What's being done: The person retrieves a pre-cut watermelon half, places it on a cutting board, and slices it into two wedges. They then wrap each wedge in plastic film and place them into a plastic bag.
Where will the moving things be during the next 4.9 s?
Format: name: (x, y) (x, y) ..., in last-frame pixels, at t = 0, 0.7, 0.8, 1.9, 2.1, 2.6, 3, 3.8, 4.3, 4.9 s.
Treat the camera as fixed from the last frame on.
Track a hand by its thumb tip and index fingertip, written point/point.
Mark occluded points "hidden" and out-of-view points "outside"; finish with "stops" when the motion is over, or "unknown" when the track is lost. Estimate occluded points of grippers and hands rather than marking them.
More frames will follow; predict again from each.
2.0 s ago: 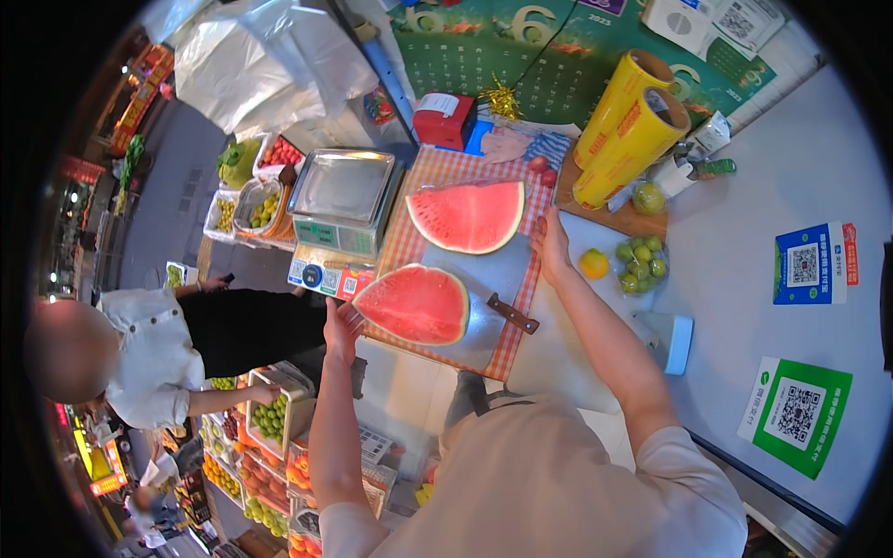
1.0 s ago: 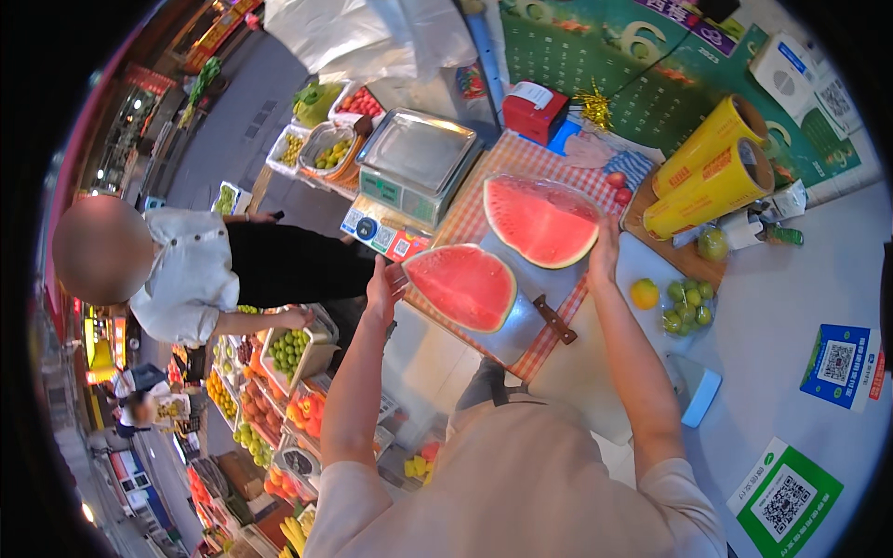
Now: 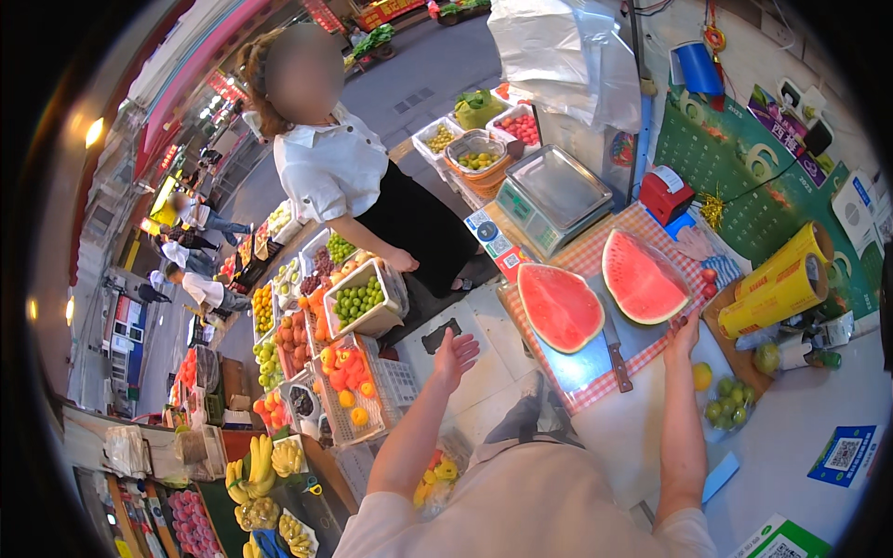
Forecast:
watermelon wedge with dark seeds: (643, 278) (640, 278) (641, 277) (640, 280) (640, 279) (619, 237) (561, 183) stops
sheet of clear plastic film: (647, 273) (646, 274) (646, 274) (646, 274) (645, 273) (619, 229) (560, 178) stops
left hand: (448, 329)/(473, 337) (437, 334)/(462, 340) (437, 333)/(461, 339) (479, 269)/(496, 278) (548, 225)/(555, 239) (581, 191)/(598, 215) (519, 157)/(534, 173) (538, 238)/(529, 243) (533, 242)/(523, 247) (476, 285)/(485, 298)
right hand: (696, 308)/(690, 307) (691, 309)/(683, 308) (692, 310)/(684, 308) (686, 313)/(677, 315) (692, 302)/(681, 300) (671, 243)/(659, 235) (607, 186)/(598, 183) (626, 221)/(622, 233) (523, 247)/(518, 255) (504, 203)/(508, 202)

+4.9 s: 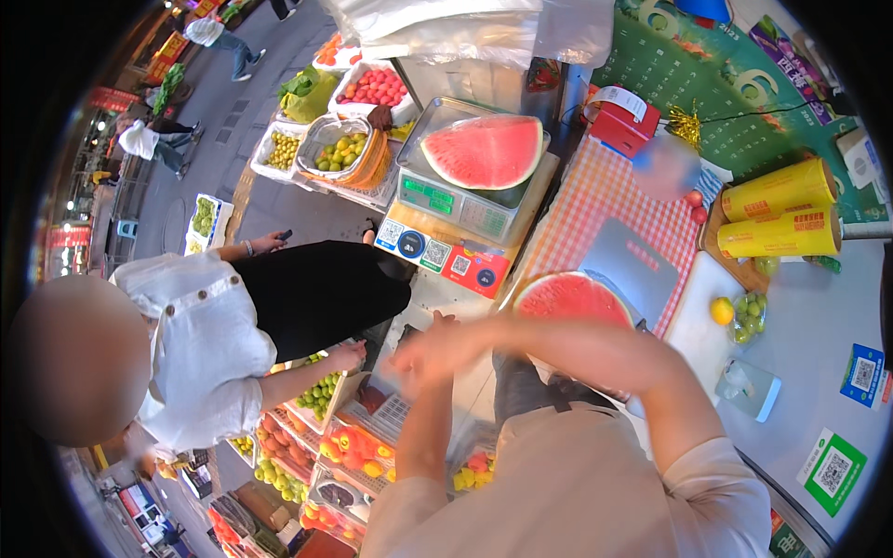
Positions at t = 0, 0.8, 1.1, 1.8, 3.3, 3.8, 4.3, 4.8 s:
watermelon wedge with dark seeds: (483, 152) (483, 152) (483, 152) (520, 150) (716, 243) stops
sheet of clear plastic film: (483, 146) (483, 146) (483, 146) (516, 153) (638, 207) (645, 201) (683, 169) (691, 140)
left hand: (439, 310)/(455, 316) (425, 293)/(445, 297) (409, 242)/(427, 249) (438, 134)/(463, 147) (597, 134)/(597, 139) (597, 130)/(597, 132) (610, 108)/(613, 110) (623, 91)/(624, 93)
right hand: (458, 236)/(454, 224) (680, 154)/(678, 152) (636, 141)/(628, 149) (583, 137)/(558, 138) (683, 192)/(675, 192) (683, 194)/(678, 189) (741, 150)/(735, 147) (752, 130)/(745, 124)

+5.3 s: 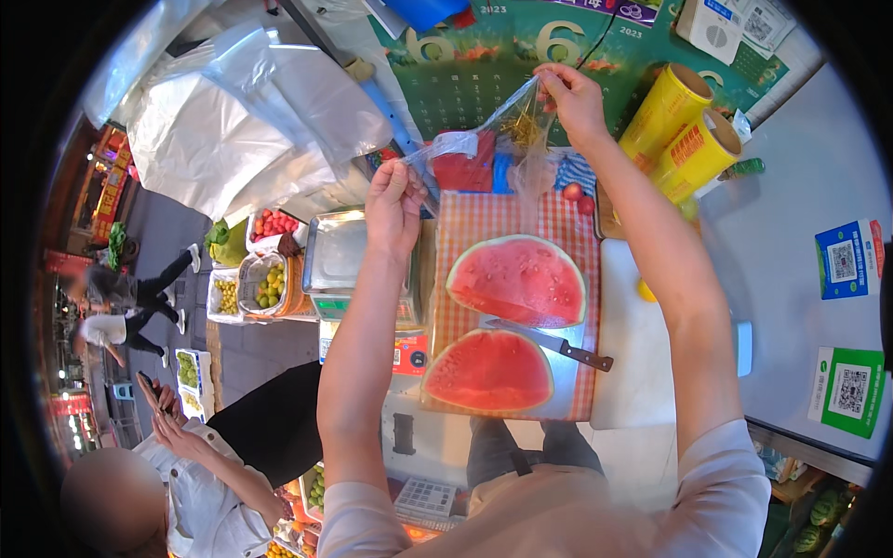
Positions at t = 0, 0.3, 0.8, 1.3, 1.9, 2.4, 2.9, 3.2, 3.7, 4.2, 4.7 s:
red watermelon wedge: (490, 370) (490, 370) (490, 370) (490, 370) (490, 370) (490, 370) (490, 370) (490, 370) (489, 368) (499, 386) (492, 414)
sheet of clear plastic film: (488, 142) (508, 141) (484, 112) (463, 260) (485, 379) (489, 380) (489, 367) (489, 366) (490, 368) (499, 385) (496, 402)
left hand: (403, 164)/(407, 165) (425, 131)/(430, 133) (373, 108)/(381, 107) (356, 301)/(356, 297) (432, 423)/(431, 422) (449, 433)/(446, 426) (445, 328)/(441, 326) (469, 318)/(464, 323) (436, 333)/(449, 332) (427, 384)/(465, 377) (417, 419)/(454, 378)
right hand: (545, 75)/(535, 75) (573, 79)/(564, 76) (578, 53)/(565, 51) (585, 250)/(575, 243) (563, 378)/(557, 374) (575, 405)/(571, 403) (528, 328)/(531, 336) (531, 322)/(534, 331) (553, 345)/(546, 334) (555, 336)/(534, 338) (569, 353)/(566, 342)

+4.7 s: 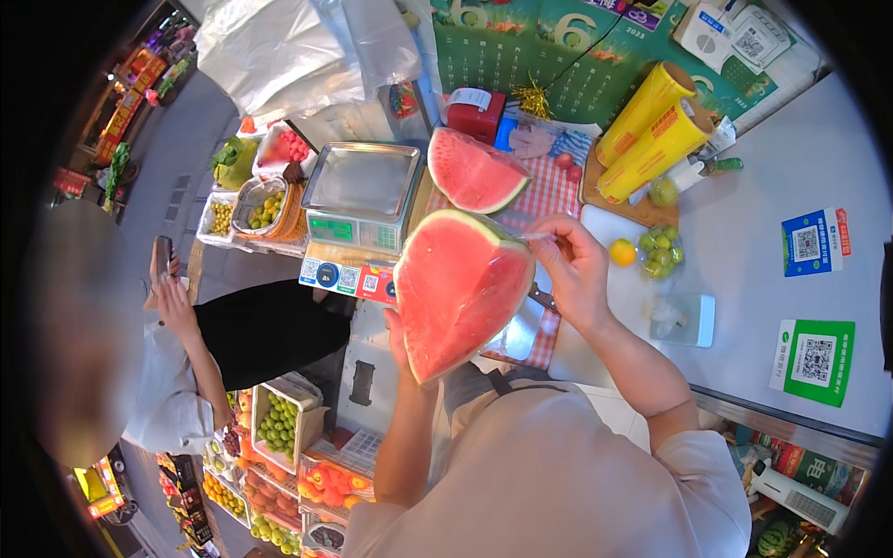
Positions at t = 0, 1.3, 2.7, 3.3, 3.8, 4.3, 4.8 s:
red watermelon wedge: (459, 292) (505, 328) (499, 334) (501, 293) (507, 282) (502, 297) (490, 296)
sheet of clear plastic film: (463, 292) (506, 327) (498, 334) (503, 295) (514, 282) (506, 297) (492, 294)
left hand: (385, 309)/(427, 278) (433, 342)/(473, 316) (457, 297)/(468, 293) (420, 314)/(445, 294) (462, 336)/(460, 294) (405, 294)/(441, 266) (420, 302)/(468, 276)
right hand: (536, 240)/(535, 231) (552, 276)/(527, 254) (561, 286)/(531, 287) (572, 240)/(551, 241) (581, 219)/(563, 219) (567, 226)/(542, 230) (557, 222)/(529, 224)

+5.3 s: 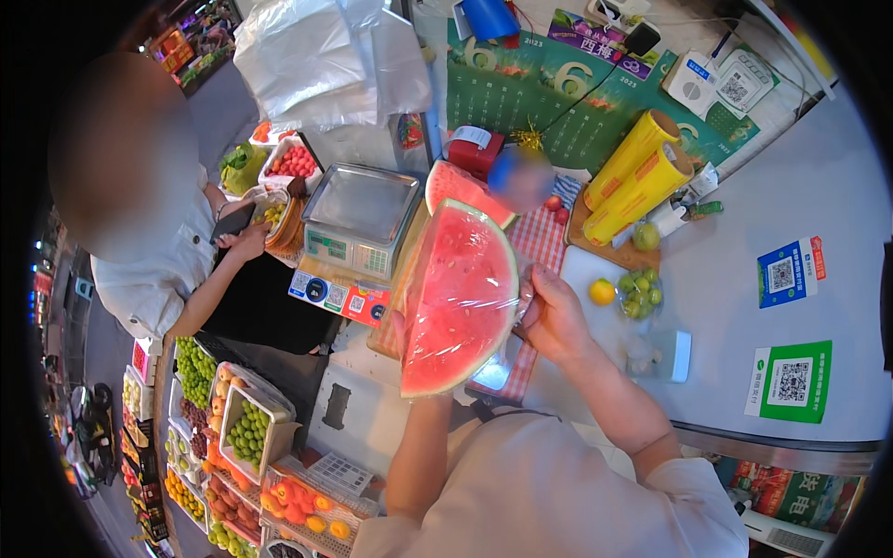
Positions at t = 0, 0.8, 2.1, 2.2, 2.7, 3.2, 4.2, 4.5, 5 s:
red watermelon wedge: (459, 299) (487, 304) (489, 318) (478, 319) (418, 372) (432, 435) outside outside outside
sheet of clear plastic film: (462, 299) (487, 304) (489, 318) (478, 319) (418, 372) (432, 435) outside outside outside
left hand: (392, 315)/(428, 284) (399, 294)/(452, 273) (404, 309)/(415, 285) (370, 301)/(383, 273) (325, 402)/(352, 359) (368, 487)/(375, 449) outside outside outside
right hand: (536, 268)/(531, 275) (573, 228)/(522, 229) (563, 294)/(520, 283) (554, 295)/(508, 285) (477, 304)/(436, 318) (454, 364)/(427, 378) outside outside outside

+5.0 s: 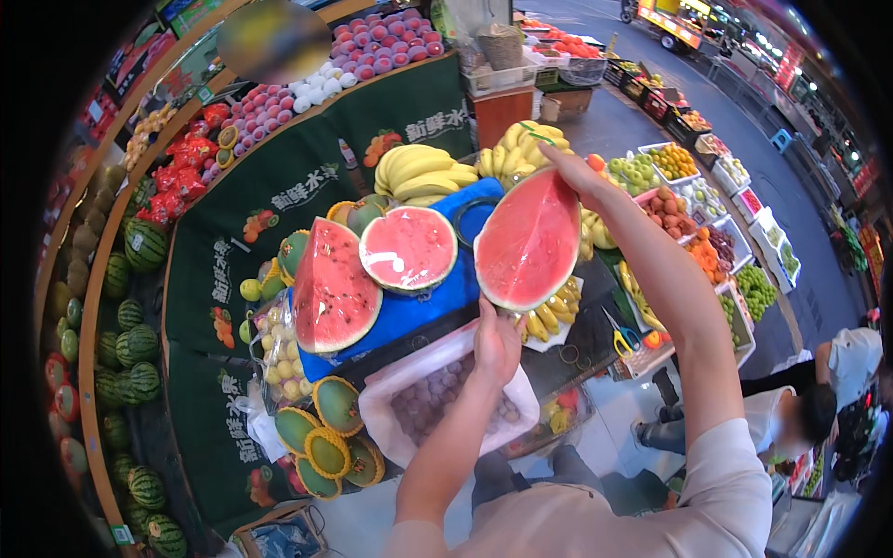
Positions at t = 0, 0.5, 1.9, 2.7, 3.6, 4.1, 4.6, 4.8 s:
red watermelon wedge: (529, 240) (488, 215) hidden hidden hidden hidden hidden hidden
sheet of clear plastic film: (529, 240) (488, 215) hidden hidden hidden hidden hidden hidden
left hand: (478, 296)/(499, 276) (475, 269)/(488, 251) (709, 499)/(701, 502) (761, 557)/outside (750, 531)/(737, 539) outside unknown
right hand: (541, 143)/(537, 164) (461, 139)/(467, 167) outside outside outside outside unknown

